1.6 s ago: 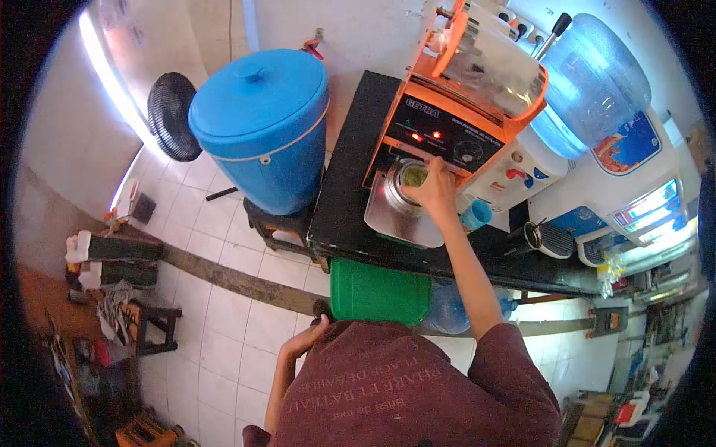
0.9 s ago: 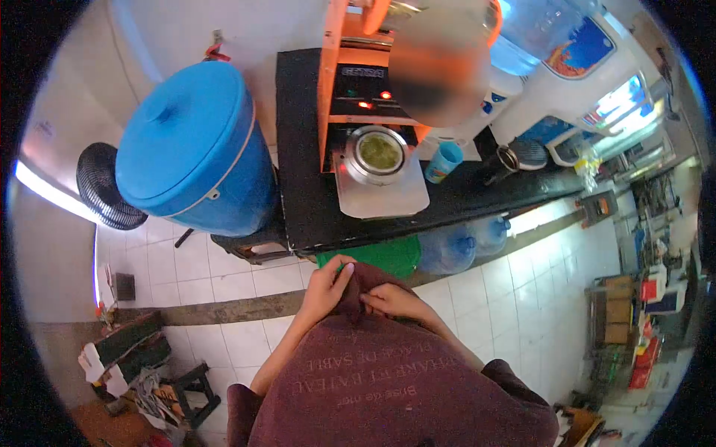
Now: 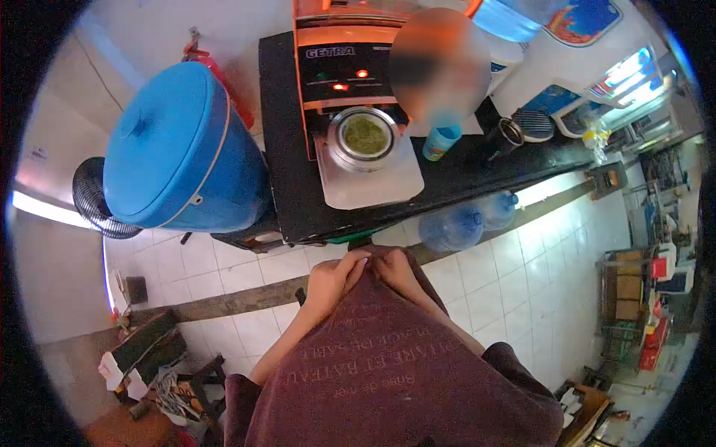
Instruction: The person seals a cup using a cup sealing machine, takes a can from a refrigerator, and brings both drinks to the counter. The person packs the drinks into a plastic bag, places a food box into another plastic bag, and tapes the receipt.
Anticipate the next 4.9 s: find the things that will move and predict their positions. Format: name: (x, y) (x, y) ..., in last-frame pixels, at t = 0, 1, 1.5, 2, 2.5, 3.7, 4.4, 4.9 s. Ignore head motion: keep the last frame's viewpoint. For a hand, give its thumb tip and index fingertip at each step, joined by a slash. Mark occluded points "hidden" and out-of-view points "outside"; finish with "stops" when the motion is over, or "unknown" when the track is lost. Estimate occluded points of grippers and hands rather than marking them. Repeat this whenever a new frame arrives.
metal sliding tray of the cup sealer: (369, 164) (355, 136) (358, 122) stops
sealer lever with black grip: outside outside outside outside outside (525, 80) (536, 74) (557, 81)
left hand: (363, 263)/(363, 253) (318, 163)/(316, 159) outside outside outside outside (344, 245)/(347, 252) (402, 197)/(404, 195)
right hand: (375, 259)/(369, 262) (355, 168)/(355, 165) outside unknown

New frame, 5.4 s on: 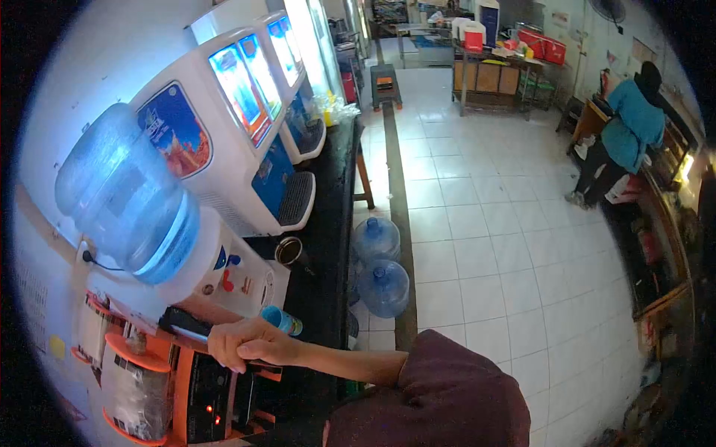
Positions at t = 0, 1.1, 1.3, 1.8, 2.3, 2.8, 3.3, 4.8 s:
clear plastic cup of green drink: hidden hidden hidden hidden (268, 404) (273, 402) (288, 405) (412, 141)
metal sliding tray of the cup sealer: (244, 400) (244, 400) (245, 401) (256, 398) (288, 410) (288, 413) (270, 395) hidden
sealer lever with black grip: (201, 337) (102, 296) (89, 321) hidden hidden hidden hidden hidden
left hand: (250, 383)/(251, 372) (260, 421)/(258, 409) (260, 430)/(258, 419) (268, 425)/(266, 413) outside/(345, 441) (274, 425)/(238, 419) (274, 425)/(241, 420) (405, 116)/(418, 104)
right hand: (239, 349)/(246, 368) (71, 252)/(59, 233) (90, 283)/(83, 256) (290, 362)/(292, 367) (287, 403)/(282, 399) (259, 400)/(247, 397) (331, 380)/(326, 390) (433, 117)/(429, 123)

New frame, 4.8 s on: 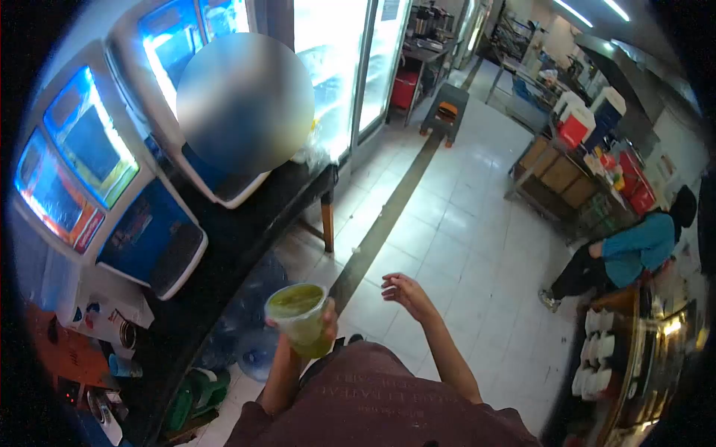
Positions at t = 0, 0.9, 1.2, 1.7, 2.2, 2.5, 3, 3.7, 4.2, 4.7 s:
clear plastic cup of green drink: (302, 320) (397, 213) (367, 213) hidden hidden hidden hidden hidden (335, 134) (333, 130)
glass refrigerator door: (330, 73) (334, 35) (358, 21) (429, 35) outside stops
left hand: (264, 322)/(324, 297) (404, 169)/(404, 156) (370, 170)/(380, 157) unknown
right hand: (394, 277)/(384, 278) (290, 55)/(290, 55) (339, 63)/(338, 63) (465, 75)/(459, 76) outside outside outside outside stops

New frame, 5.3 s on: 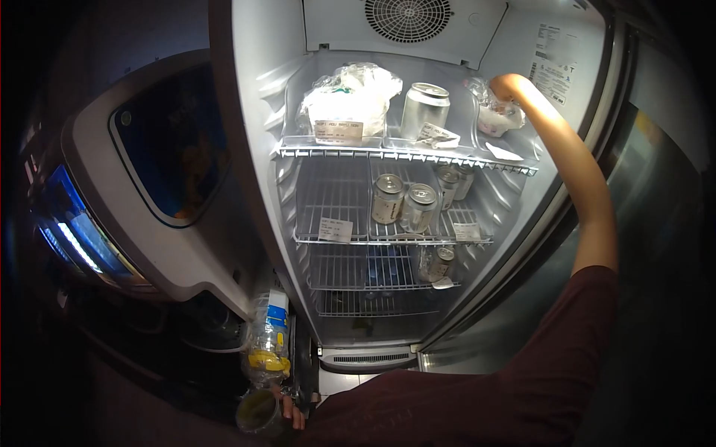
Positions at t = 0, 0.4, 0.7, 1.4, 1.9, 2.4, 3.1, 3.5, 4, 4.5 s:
clear plastic cup of green drink: (261, 415) (262, 407) (261, 408) (257, 421) (270, 445) outside hidden hidden hidden hidden
glass refrigerator door: (643, 251) (643, 251) (643, 251) (643, 251) (643, 251) (609, 353) (531, 342) hidden hidden hidden
silver drink can: hidden (496, 95) (503, 95) (550, 61) hidden hidden outside outside hidden hidden
crumpled clear plastic wrapping: (496, 112) (497, 113) (500, 116) (506, 131) (506, 131) (506, 131) hidden hidden hidden hidden
left hand: (261, 399)/(293, 397) (258, 395)/(291, 394) (255, 398)/(288, 397) (247, 410)/(280, 407) (241, 428)/(293, 435) outside unknown
right hand: (503, 114)/(502, 98) (497, 104)/(497, 82) (500, 93)/(507, 77) (569, 61)/(564, 55) unknown

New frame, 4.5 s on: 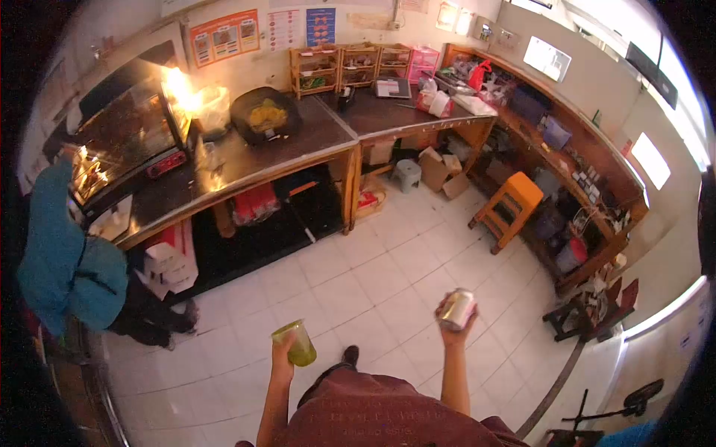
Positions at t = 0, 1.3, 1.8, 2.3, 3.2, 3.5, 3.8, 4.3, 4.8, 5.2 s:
clear plastic cup of green drink: (295, 343) (405, 100) stops
silver drink can: (456, 310) (456, 116) (451, 104) (448, 104) (433, 91) (423, 82) stops
left hand: (290, 338)/(290, 331) (414, 102)/(401, 96) (384, 92)/(373, 83) (378, 85)/(374, 89) (408, 84)/(401, 76) (427, 85)/(416, 72) (428, 85)/(416, 73) (430, 84)/(421, 76) (432, 90)/(420, 77) (431, 90)/(420, 77)
right hand: (480, 308)/(456, 294) (461, 111)/(452, 116) (459, 100)/(449, 106) (453, 98)/(445, 106) (439, 86)/(427, 91) (427, 80)/(417, 87) (430, 74)/(422, 72) (435, 77)/(427, 72) stops

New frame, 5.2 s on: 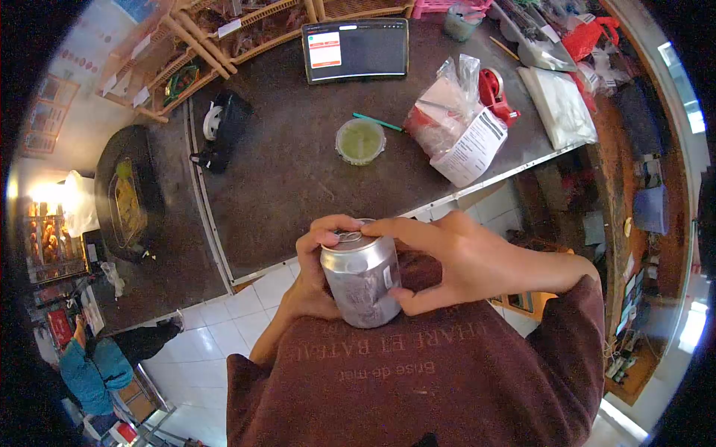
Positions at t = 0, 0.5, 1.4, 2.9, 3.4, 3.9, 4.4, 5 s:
silver drink can: (361, 278) (365, 278) (360, 281) (340, 249) (335, 245) (327, 227) (322, 225) (326, 231)
left hand: (372, 305)/(332, 239) (375, 305)/(334, 241) (371, 312)/(329, 246) (360, 254)/(301, 226) (365, 255)/(298, 218) (357, 247)/(290, 203) (353, 245)/(284, 199) (359, 253)/(287, 206)
right hand: (403, 289)/(377, 229) (407, 289)/(379, 227) (401, 293)/(371, 234) (391, 261)/(384, 242) (381, 250)/(383, 230) (375, 239)/(372, 221) (361, 234)/(368, 215) (373, 241)/(374, 225)

